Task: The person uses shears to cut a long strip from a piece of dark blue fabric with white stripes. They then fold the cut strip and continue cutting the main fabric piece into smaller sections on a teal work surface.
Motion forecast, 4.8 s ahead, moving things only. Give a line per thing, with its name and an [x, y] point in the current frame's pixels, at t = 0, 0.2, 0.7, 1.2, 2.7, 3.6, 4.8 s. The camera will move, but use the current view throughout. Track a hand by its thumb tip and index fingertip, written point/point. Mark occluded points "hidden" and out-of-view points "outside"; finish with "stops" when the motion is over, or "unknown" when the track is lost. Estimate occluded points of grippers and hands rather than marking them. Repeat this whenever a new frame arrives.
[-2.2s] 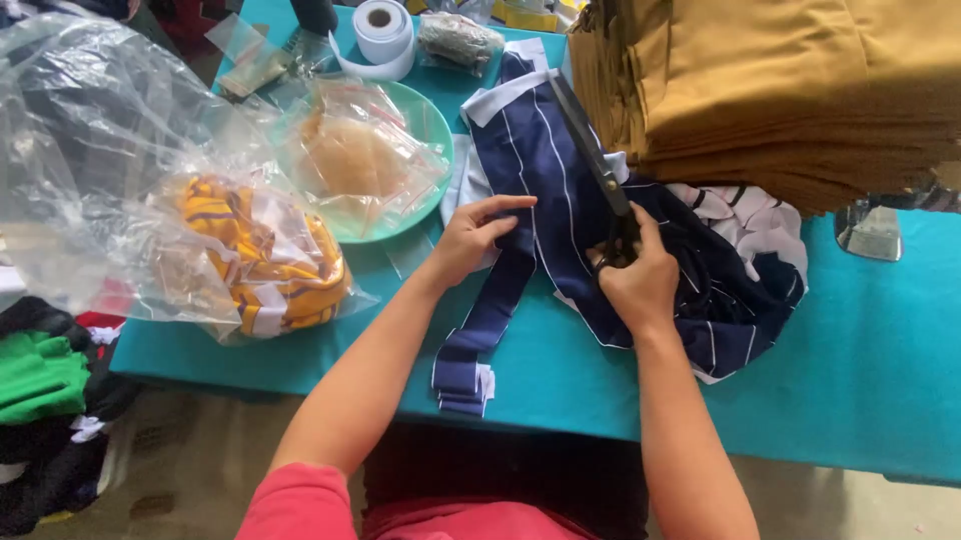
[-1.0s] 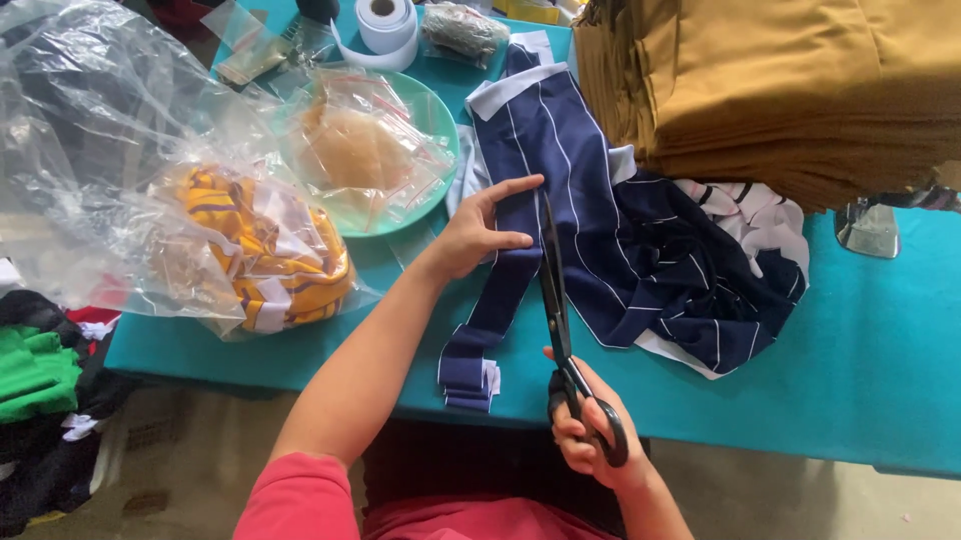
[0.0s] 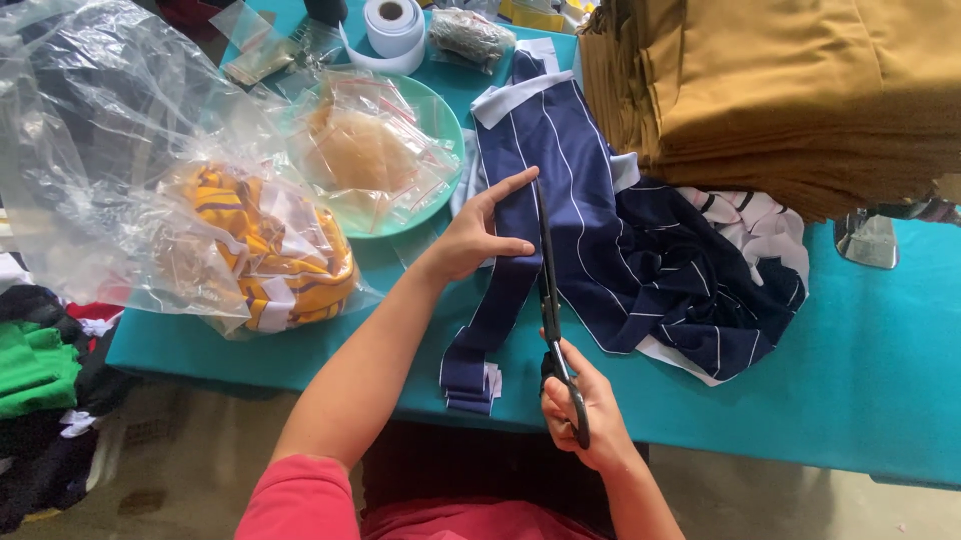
black tailor's shears: [551, 318] [551, 318] [548, 321] [547, 315] [623, 218] [633, 225] [633, 225]
navy fabric with white stripes: [613, 252] [614, 252] [613, 252] [613, 251] [601, 248] [635, 251] [630, 242]
left hand: [536, 252]/[538, 173] [532, 222]/[534, 171] [532, 213]/[540, 178] [531, 236]/[533, 170] [526, 201]/[530, 203] [596, 298]/[617, 245] [518, 234]/[472, 247]
right hand: [547, 381]/[542, 329] [547, 384]/[544, 331] [550, 389]/[539, 336] [551, 379]/[540, 328] [633, 293]/[635, 253] [540, 247]/[567, 200] [589, 255]/[581, 267]

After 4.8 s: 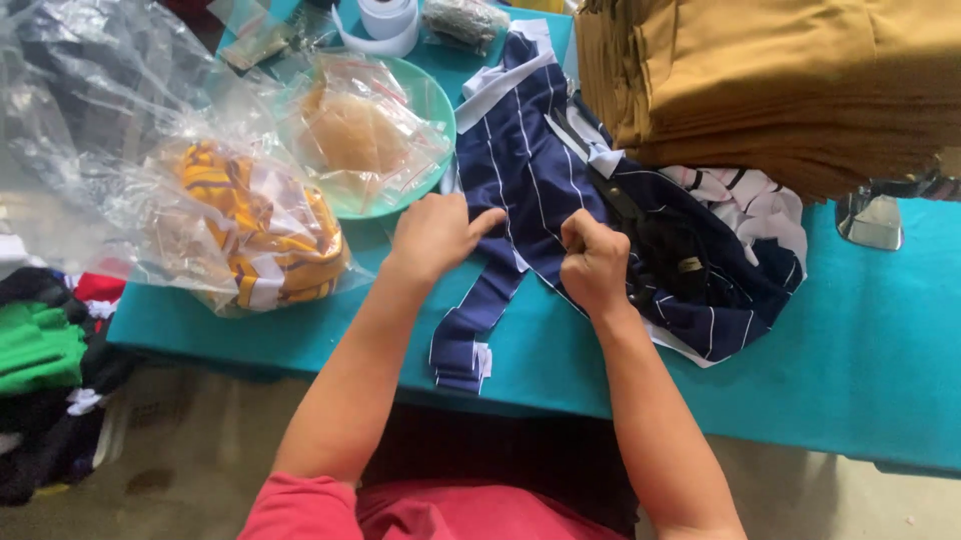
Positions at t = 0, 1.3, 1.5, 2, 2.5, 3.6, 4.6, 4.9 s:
black tailor's shears: [619, 202] [624, 184] [644, 162] [493, 229] [474, 224] [589, 170] [656, 161] [575, 146]
navy fabric with white stripes: [616, 222] [606, 225] [611, 233] [615, 229] [611, 224] [638, 229] [598, 199] [645, 232]
left hand: [501, 213]/[457, 228] [499, 192]/[501, 191] [501, 196]/[499, 183] [492, 157]/[483, 188] [460, 146]/[457, 179] [453, 148]/[461, 187] [518, 194]/[511, 189] [501, 177]/[507, 177]
right hand: [576, 236]/[566, 247] [623, 218]/[645, 195] [636, 201]/[654, 174] [499, 232]/[485, 236] [534, 275]/[495, 252] [544, 256]/[575, 197] [600, 202]/[659, 184] [556, 215]/[595, 187]

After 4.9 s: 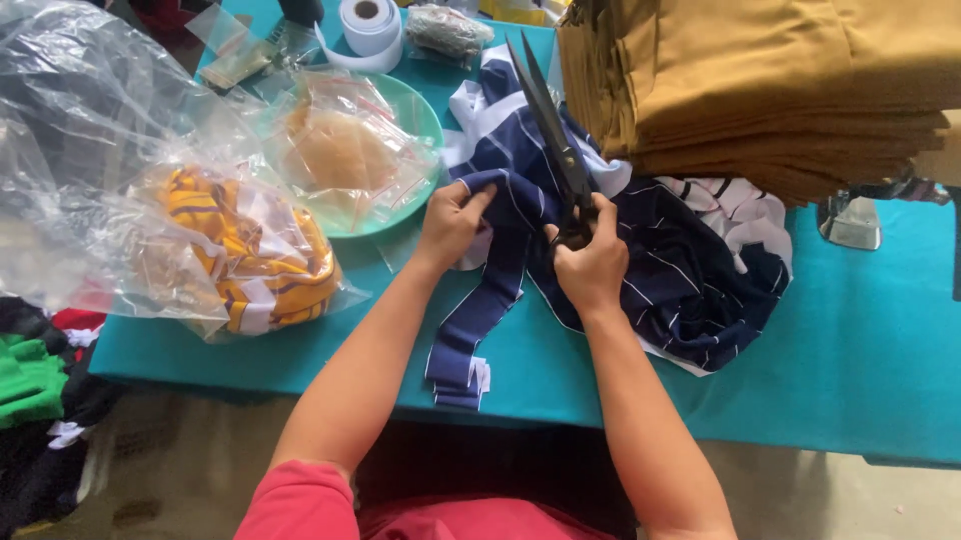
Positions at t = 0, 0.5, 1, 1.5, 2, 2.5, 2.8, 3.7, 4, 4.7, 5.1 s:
black tailor's shears: [568, 158] [606, 156] [606, 160] [643, 173] [552, 344] [534, 328] [530, 320] [526, 323] [530, 318] [527, 314] [522, 318]
navy fabric with white stripes: [638, 240] [656, 246] [654, 249] [588, 227] [614, 244] [616, 243] [612, 242] stops
left hand: [494, 189]/[500, 188] [492, 188]/[448, 115] [513, 234]/[530, 223] [498, 205]/[498, 161] [502, 218]/[504, 164] [514, 243]/[516, 171] [515, 244]/[514, 167] [508, 218]/[513, 171] [515, 243]/[513, 163] [510, 216]/[513, 165] [503, 219]/[503, 162]
right hand: [551, 226]/[588, 197] [575, 218]/[620, 194] [575, 221]/[618, 195] [595, 257]/[617, 220] [582, 428]/[552, 374] [538, 396]/[524, 349] [530, 393]/[524, 341] [524, 390]/[517, 347] [523, 384]/[515, 345] [513, 375]/[510, 348] [515, 383]/[507, 351]

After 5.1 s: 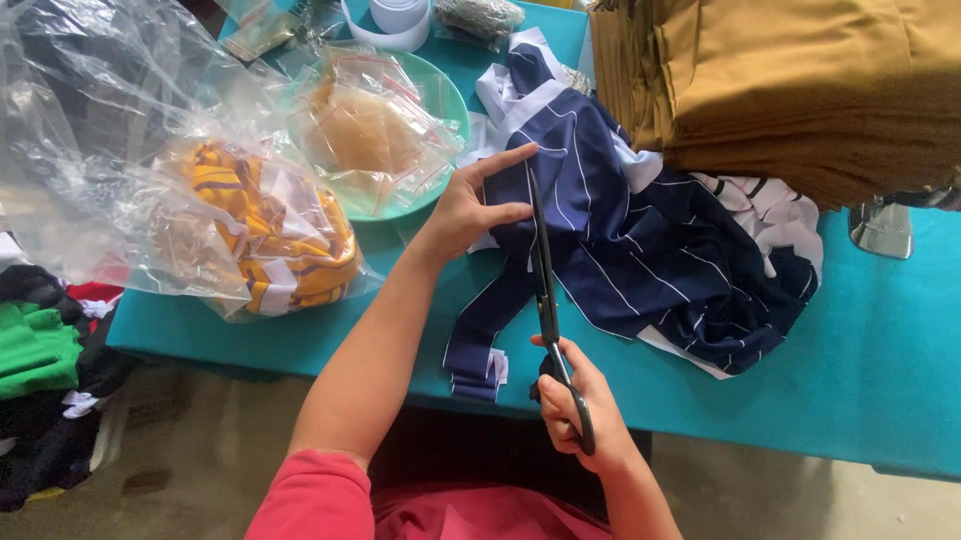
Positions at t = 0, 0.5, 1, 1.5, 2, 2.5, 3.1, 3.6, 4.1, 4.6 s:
left hand: [533, 209]/[536, 150] [543, 227]/[534, 142] [533, 194]/[541, 154] [540, 230]/[540, 148] [541, 238]/[542, 149] [534, 207]/[540, 155] [541, 237]/[538, 145] [530, 193]/[540, 155] [537, 230]/[534, 143] [540, 229]/[532, 140]
right hand: [539, 378]/[529, 344] [541, 363]/[532, 333] [537, 369]/[533, 341] [543, 370]/[532, 335] [534, 365]/[531, 335] [535, 372]/[531, 344] [532, 362]/[531, 334] [533, 368]/[530, 338] [537, 365]/[529, 333] [526, 357]/[524, 329]

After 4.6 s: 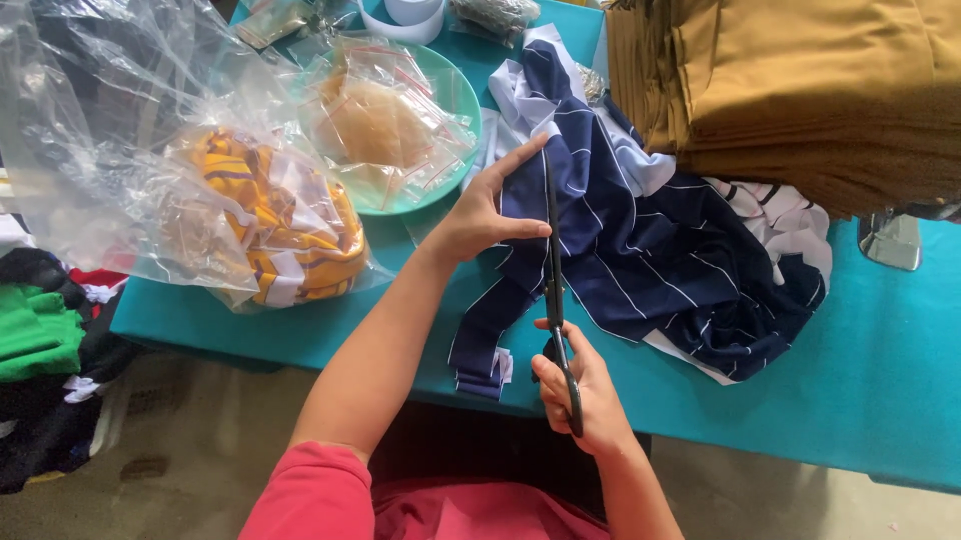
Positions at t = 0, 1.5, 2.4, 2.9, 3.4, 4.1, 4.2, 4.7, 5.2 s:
left hand: [552, 229]/[548, 139] [540, 224]/[538, 136] [533, 199]/[533, 133] [546, 221]/[534, 126] [528, 181]/[513, 127] [522, 164]/[540, 170] [522, 165]/[541, 175] [525, 162]/[545, 180] [524, 167]/[543, 185]
right hand: [534, 357]/[531, 329] [532, 355]/[529, 322] [529, 362]/[528, 325] [528, 352]/[530, 317] [524, 350]/[529, 318] [531, 350]/[532, 311] [530, 348]/[533, 308] [530, 343]/[532, 304] [523, 340]/[528, 306]

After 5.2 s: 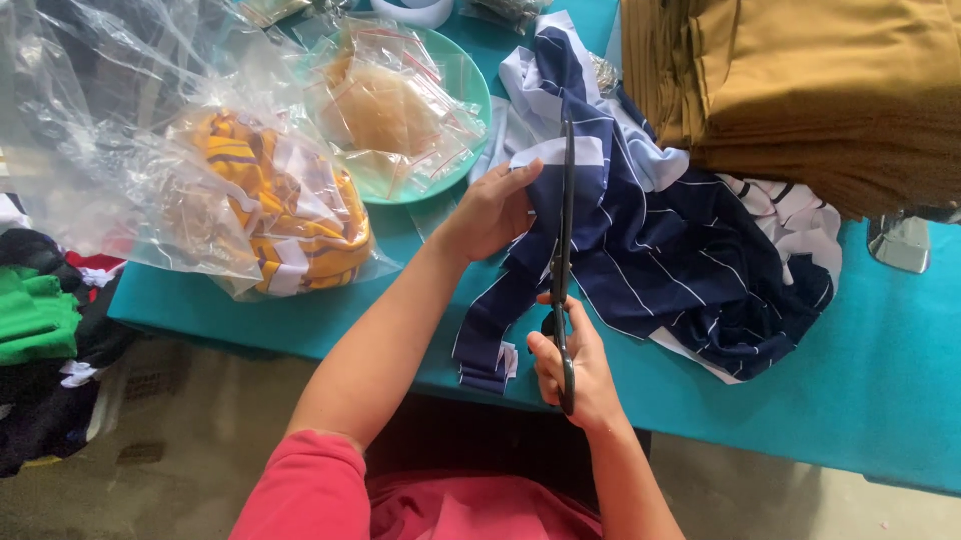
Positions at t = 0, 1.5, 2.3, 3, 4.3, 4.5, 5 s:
black tailor's shears: [560, 270] [646, 193] [655, 198] stops
navy fabric with white stripes: [658, 240] [709, 231] stops
navy fabric strip: [509, 293] [525, 275] [533, 265] [546, 279] [601, 261] [609, 244] [608, 253]
left hand: [537, 159]/[556, 177] [575, 191]/[578, 188] [577, 205]/[584, 201] [624, 215]/[630, 205] [586, 283]/[605, 243] [588, 283]/[609, 245] [595, 266]/[622, 247]
right hand: [531, 335]/[536, 301] [622, 255]/[658, 200] [653, 255]/[688, 201] [578, 260]/[597, 221] [619, 225]/[603, 224] [630, 227]/[617, 223] [640, 218]/[632, 227]

